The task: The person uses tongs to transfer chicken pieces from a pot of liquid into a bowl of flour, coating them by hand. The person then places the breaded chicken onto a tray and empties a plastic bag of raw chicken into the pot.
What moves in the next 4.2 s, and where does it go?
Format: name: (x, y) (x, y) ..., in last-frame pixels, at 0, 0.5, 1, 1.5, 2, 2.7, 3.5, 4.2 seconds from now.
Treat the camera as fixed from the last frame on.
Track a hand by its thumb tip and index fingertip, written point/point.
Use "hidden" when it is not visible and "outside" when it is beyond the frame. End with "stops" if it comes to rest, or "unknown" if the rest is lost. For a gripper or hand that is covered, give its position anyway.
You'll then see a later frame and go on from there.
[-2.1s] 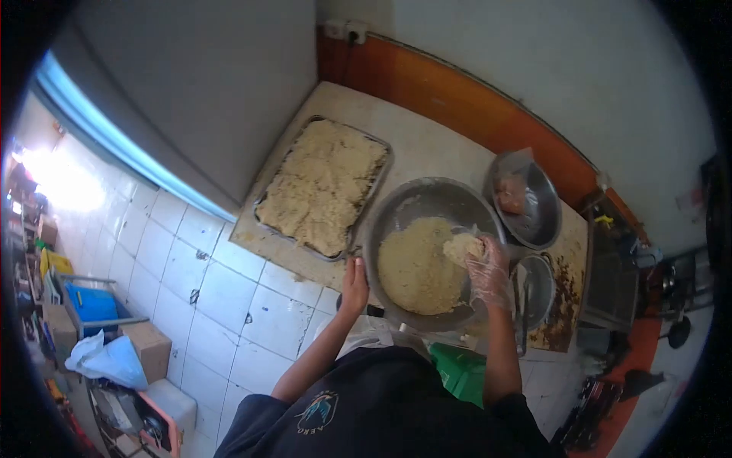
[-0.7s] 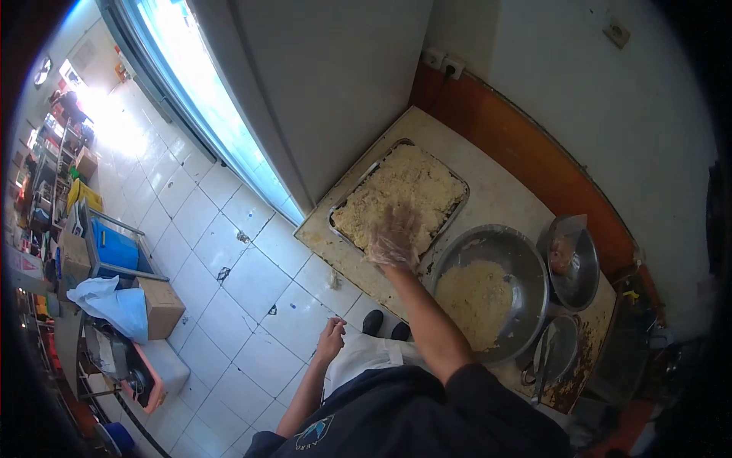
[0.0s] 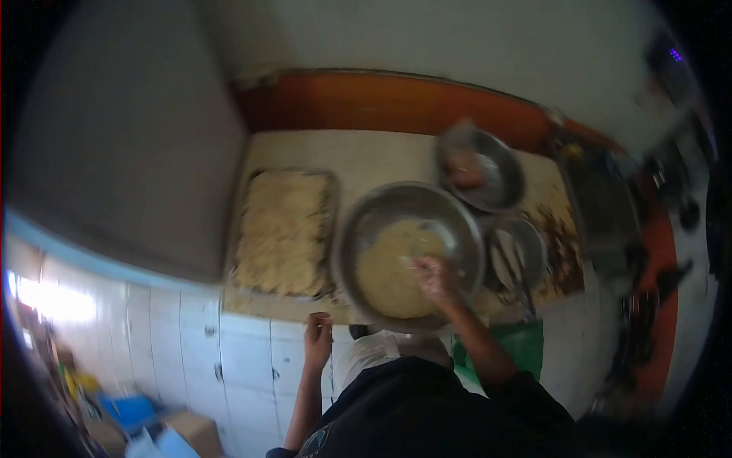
kitchen knife: hidden (564, 259) (535, 251) (555, 272) (539, 229) (509, 187) (550, 224) (545, 233)
clear plastic chicken bag: (462, 160) (462, 160) (468, 161) (457, 162) (463, 171) (494, 169) (488, 176) (443, 177)
left hand: (327, 320)/(327, 317) (418, 218)/(417, 214) (476, 142)/(472, 127) (468, 132)/(458, 127) (466, 147)/(461, 141) (517, 148)/(513, 146) (506, 146)/(507, 156) (443, 129)/(446, 135)
right hand: (415, 266)/(413, 264) (576, 259)/(583, 251) (548, 273)/(548, 271) (560, 289)/(559, 285) (559, 221)/(556, 222) (541, 192)/(542, 191) (564, 218)/(565, 209) (502, 196)/(495, 190)

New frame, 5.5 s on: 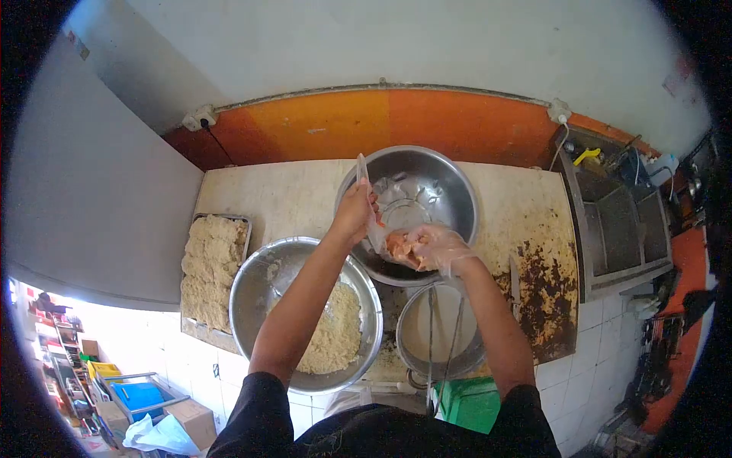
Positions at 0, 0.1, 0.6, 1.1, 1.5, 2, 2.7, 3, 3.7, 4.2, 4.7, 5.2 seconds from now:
clear plastic chicken bag: (379, 227) (378, 228) (388, 235) (388, 241) (387, 243) (387, 245) (373, 236) (382, 244) (374, 234) (389, 216) (389, 226) (395, 208)
raw chicken piece: (414, 246) (416, 248) (442, 361) (437, 429) (438, 445) (436, 331) (433, 328) (433, 328) (433, 328) (433, 328) hidden hidden
raw chicken piece: hidden hidden hidden hidden hidden hidden hidden (433, 297) (416, 329) stops
raw chicken piece: hidden hidden hidden hidden hidden hidden hidden hidden hidden (406, 251) (438, 319) (441, 329)
handful of raw chicken pieces: hidden hidden hidden hidden hidden hidden hidden hidden hidden hidden (402, 254) (420, 250)
right hand: (415, 251)/(412, 245) (416, 246)/(414, 240) (458, 355)/(457, 316) (459, 367)/(458, 336) (464, 373)/(465, 344) (441, 321)/(450, 315) (394, 252)/(394, 249) (430, 312)/(424, 309) (392, 253)/(394, 247) (399, 266)/(399, 255) (423, 328)/(432, 314) (375, 249)/(369, 239)

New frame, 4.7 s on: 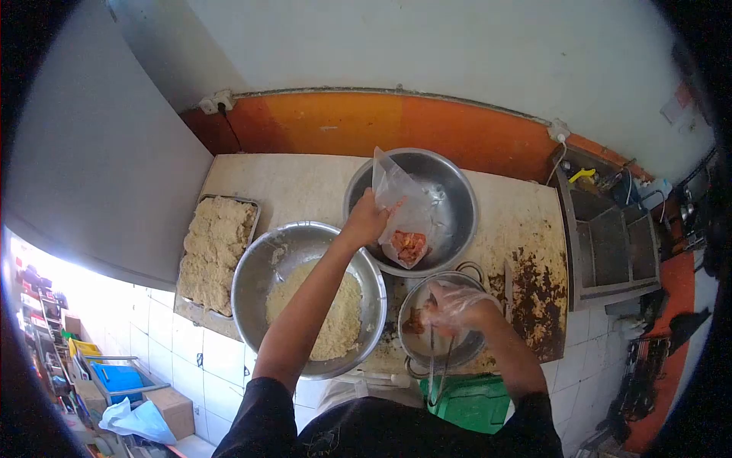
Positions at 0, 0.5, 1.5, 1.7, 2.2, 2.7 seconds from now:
clear plastic chicken bag: (401, 215) (408, 199) (424, 211) (396, 196) (423, 247) (446, 434)
handful of raw chicken pieces: (408, 246) (427, 242) (471, 230) (458, 294) (435, 326) (435, 326)
left hand: (389, 208)/(378, 197) (407, 209)/(395, 185) (371, 212)/(373, 213) (349, 204)/(355, 208) (376, 276)/(391, 263) (381, 434)/(386, 431)
right hand: (430, 309)/(438, 298) (384, 238)/(379, 229) (476, 245)/(470, 218) (463, 292)/(454, 296) (466, 343)/(486, 302) (441, 451)/(446, 443)

